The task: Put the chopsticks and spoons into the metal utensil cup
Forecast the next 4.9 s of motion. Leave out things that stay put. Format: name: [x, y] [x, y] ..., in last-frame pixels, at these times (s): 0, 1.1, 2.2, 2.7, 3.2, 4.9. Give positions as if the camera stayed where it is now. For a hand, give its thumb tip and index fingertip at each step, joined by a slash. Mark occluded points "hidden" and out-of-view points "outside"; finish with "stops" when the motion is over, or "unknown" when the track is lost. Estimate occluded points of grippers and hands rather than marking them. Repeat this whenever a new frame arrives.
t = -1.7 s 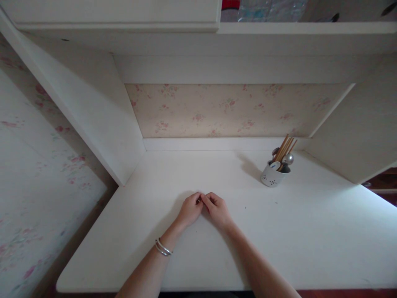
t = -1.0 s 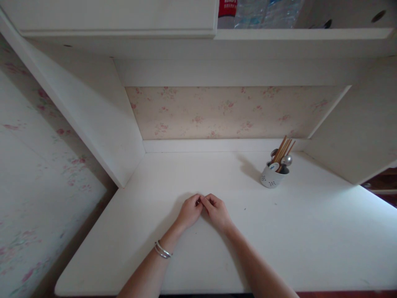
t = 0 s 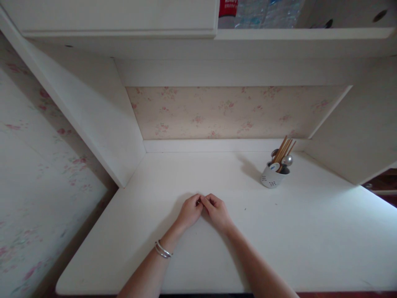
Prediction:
perforated metal utensil cup: [273, 175] [273, 175] [273, 175] [273, 175] [273, 175] [259, 176]
bunch of chopsticks and spoons: [282, 154] [282, 154] [282, 154] [282, 154] [282, 154] [261, 154]
left hand: [202, 201]/[205, 204] [202, 201]/[205, 204] [202, 201]/[206, 204] [202, 201]/[205, 204] [202, 201]/[206, 204] [205, 195]/[204, 193]
right hand: [202, 197]/[204, 206] [202, 197]/[203, 206] [202, 197]/[203, 205] [202, 197]/[203, 206] [202, 197]/[203, 206] [251, 177]/[260, 172]

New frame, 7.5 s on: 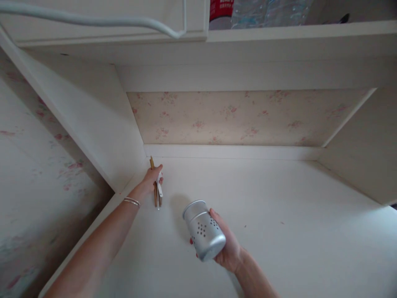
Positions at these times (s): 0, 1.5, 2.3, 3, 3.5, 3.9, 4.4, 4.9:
perforated metal utensil cup: [204, 230] [202, 201] [191, 158] [191, 162] stops
left hand: [163, 166]/[161, 170] [153, 177]/[152, 173] [172, 202]/[173, 201] [201, 211]/[205, 208] [204, 217]/[207, 215] stops
right hand: [209, 209]/[193, 222] [204, 198]/[204, 191] [188, 166]/[201, 155] [205, 213]/[204, 210] [205, 218]/[199, 212] stops

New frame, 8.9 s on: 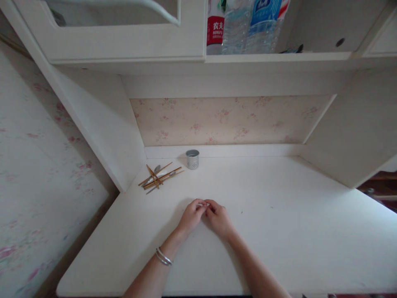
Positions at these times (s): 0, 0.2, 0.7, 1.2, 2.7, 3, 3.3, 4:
bunch of chopsticks and spoons: [157, 178] [157, 178] [157, 178] [157, 178] [154, 188] [150, 199] [151, 200] [148, 203]
left hand: [205, 205]/[208, 205] [205, 206]/[207, 205] [205, 206]/[207, 205] [205, 206]/[207, 205] [169, 183]/[168, 179] [165, 193]/[163, 188] [165, 191]/[163, 187] [185, 201]/[187, 204]
right hand: [207, 207]/[201, 203] [207, 207]/[201, 203] [207, 207]/[201, 203] [207, 207]/[201, 204] [204, 205]/[200, 207] [204, 206]/[200, 207] [205, 205]/[201, 207] [195, 180]/[195, 172]

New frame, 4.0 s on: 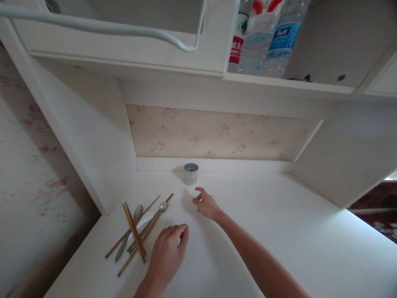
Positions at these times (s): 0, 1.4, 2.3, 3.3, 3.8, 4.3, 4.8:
perforated metal utensil cup: [190, 174] [219, 225] [225, 233] stops
wooden chopstick: [136, 230] [136, 230] [136, 230] [136, 229] [133, 224] [168, 201] [222, 186]
left hand: [186, 231]/[188, 234] [187, 242]/[190, 245] [188, 241]/[189, 243] [136, 215]/[128, 226] [139, 208]/[134, 216] [171, 190]/[166, 193] [223, 174]/[219, 169]
right hand: [195, 201]/[194, 190] [232, 234]/[226, 229] [256, 243]/[249, 233] [250, 246]/[243, 239] [252, 245]/[245, 237] stops

